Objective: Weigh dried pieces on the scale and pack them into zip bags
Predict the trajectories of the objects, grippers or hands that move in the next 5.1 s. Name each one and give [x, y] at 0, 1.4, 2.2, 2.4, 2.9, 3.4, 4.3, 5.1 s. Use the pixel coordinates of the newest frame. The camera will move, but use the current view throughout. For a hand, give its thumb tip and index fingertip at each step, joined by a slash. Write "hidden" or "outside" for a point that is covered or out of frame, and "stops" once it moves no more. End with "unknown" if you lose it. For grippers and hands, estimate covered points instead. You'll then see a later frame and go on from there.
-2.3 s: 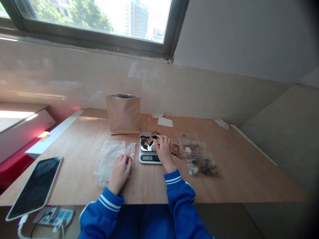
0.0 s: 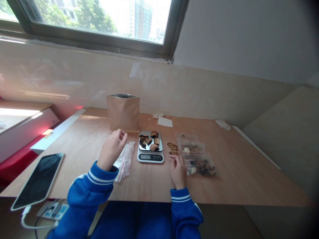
clear zip bag with red seal: [119, 150] [124, 157] [125, 158] [128, 146] [128, 146] [128, 146] [126, 150] [124, 153]
bunch of dried slices: [155, 145] [155, 145] [155, 145] [154, 144] [156, 143] [158, 143] [126, 151] [125, 153]
left hand: [126, 136]/[125, 140] [130, 165]/[129, 168] [113, 150]/[112, 161] [120, 146]/[118, 156] [122, 145]/[120, 156] [124, 147]/[123, 157] [119, 148]/[124, 147] [117, 148]/[123, 147]
right hand: [174, 159]/[169, 157] [128, 160]/[127, 160] [145, 150]/[142, 155] [153, 143]/[151, 141] [153, 143]/[153, 141] [155, 141]/[155, 139] [143, 132]/[138, 132] [147, 137]/[148, 134]

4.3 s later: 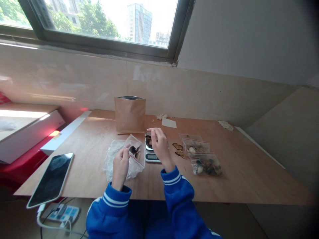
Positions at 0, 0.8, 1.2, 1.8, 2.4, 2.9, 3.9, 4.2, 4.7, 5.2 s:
clear zip bag with red seal: [135, 150] [133, 152] [137, 153] [140, 153] [140, 153] [140, 149] [135, 148] [133, 150] [146, 148] [165, 167]
bunch of dried slices: [134, 151] [133, 153] [135, 153] [139, 154] [139, 153] [138, 153] [136, 151] [136, 152] [147, 149] [167, 173]
bunch of dark dried slices: [149, 141] [155, 139] [149, 142] [135, 146] [135, 150] [136, 147] [131, 145] [130, 146] [141, 144] [161, 171]
round dark-rimmed dried slice: [160, 135] [160, 135] [160, 135] [160, 135] [160, 135] [158, 137] [139, 148] [140, 152] hidden hidden
left hand: [128, 148]/[132, 147] [126, 148]/[131, 147] [130, 149]/[133, 148] [132, 151]/[135, 150] [133, 152]/[135, 154] [131, 151]/[132, 146] [125, 150]/[129, 155] [122, 152]/[122, 158] [134, 153]/[138, 156] [147, 163]/[151, 158]
right hand: [152, 132]/[146, 132] [153, 137]/[154, 135] [143, 130]/[144, 133] [135, 134]/[137, 137] [142, 128]/[137, 131] [159, 138]/[157, 137] [146, 147]/[142, 149] [139, 163]/[137, 158] [157, 154]/[153, 152] [182, 157]/[175, 149]

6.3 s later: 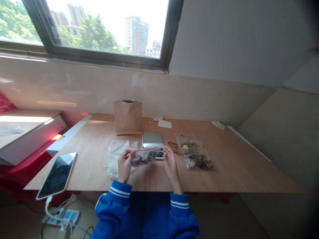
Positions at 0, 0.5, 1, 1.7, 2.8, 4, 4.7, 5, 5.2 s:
clear zip bag with red seal: [146, 157] [148, 163] stops
bunch of dried slices: [147, 159] [151, 165] stops
bunch of dark dried slices: [139, 161] [141, 165] [142, 166] stops
left hand: [135, 151]/[136, 154] [136, 154]/[138, 152] [137, 154]/[137, 155] [138, 154]/[138, 155] [137, 154]/[136, 155] [140, 155]/[139, 155] [137, 153]/[139, 155] [138, 154]/[139, 155] [141, 155]/[141, 155]
right hand: [166, 153]/[165, 148] [166, 154]/[163, 155] [167, 156]/[164, 156] [168, 156]/[163, 154] [166, 156]/[162, 156] [164, 155]/[162, 156] [165, 154]/[162, 155] [163, 155]/[160, 156] [162, 156]/[159, 156]

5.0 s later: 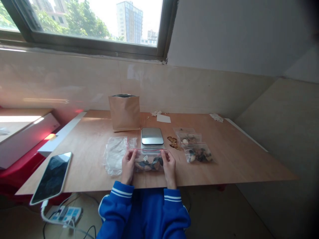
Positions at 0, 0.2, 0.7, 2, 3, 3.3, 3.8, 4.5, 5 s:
clear zip bag with red seal: [149, 161] [149, 161] [149, 161] [150, 163] [151, 161] [150, 162] [147, 162] [199, 159] [204, 158]
bunch of dried slices: [152, 164] [152, 164] [152, 164] [152, 165] [152, 163] [153, 164] [151, 165] [203, 164] [211, 161]
bunch of dark dried slices: [142, 165] [142, 165] [143, 164] [143, 165] [146, 163] [144, 164] [138, 166] [193, 165] [194, 160]
left hand: [137, 151]/[138, 152] [140, 152]/[140, 152] [139, 152]/[140, 153] [143, 155]/[143, 153] [143, 156]/[148, 155] [141, 156]/[144, 156] [132, 152]/[135, 158] [153, 155]/[158, 161] [146, 155]/[149, 159]
right hand: [163, 151]/[160, 152] [162, 152]/[159, 152] [160, 152]/[159, 153] [157, 154]/[158, 148] [157, 152]/[153, 155] [158, 154]/[156, 156] [162, 153]/[161, 157] [215, 144]/[212, 149] [190, 148]/[196, 144]

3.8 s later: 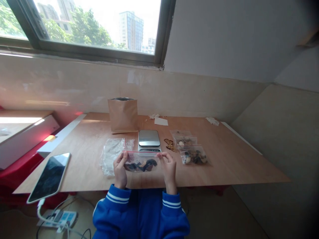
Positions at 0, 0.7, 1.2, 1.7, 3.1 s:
clear zip bag with red seal: [142, 162] [193, 160] [199, 160] [196, 154] [196, 154]
bunch of dried slices: [146, 165] [198, 165] [206, 163] [200, 156] [200, 156]
bunch of dark dried slices: [134, 166] [188, 166] [189, 161] [191, 157] [191, 157]
pair of tan dried slices: [169, 144] [169, 144] [169, 144] [169, 144] [151, 136]
left hand: [128, 152]/[131, 158] [149, 155]/[154, 161] [142, 156]/[145, 160] stops
right hand: [157, 153]/[157, 157] [208, 145]/[206, 151] [186, 150]/[192, 146] [167, 146]/[167, 143] [170, 139]/[167, 140]

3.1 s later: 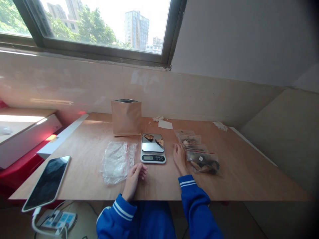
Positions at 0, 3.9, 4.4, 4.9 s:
brown kraft paper pouch: [127, 118] [127, 143] [128, 137] [130, 130]
left hand: [143, 164]/[147, 170] [131, 150]/[132, 143] unknown

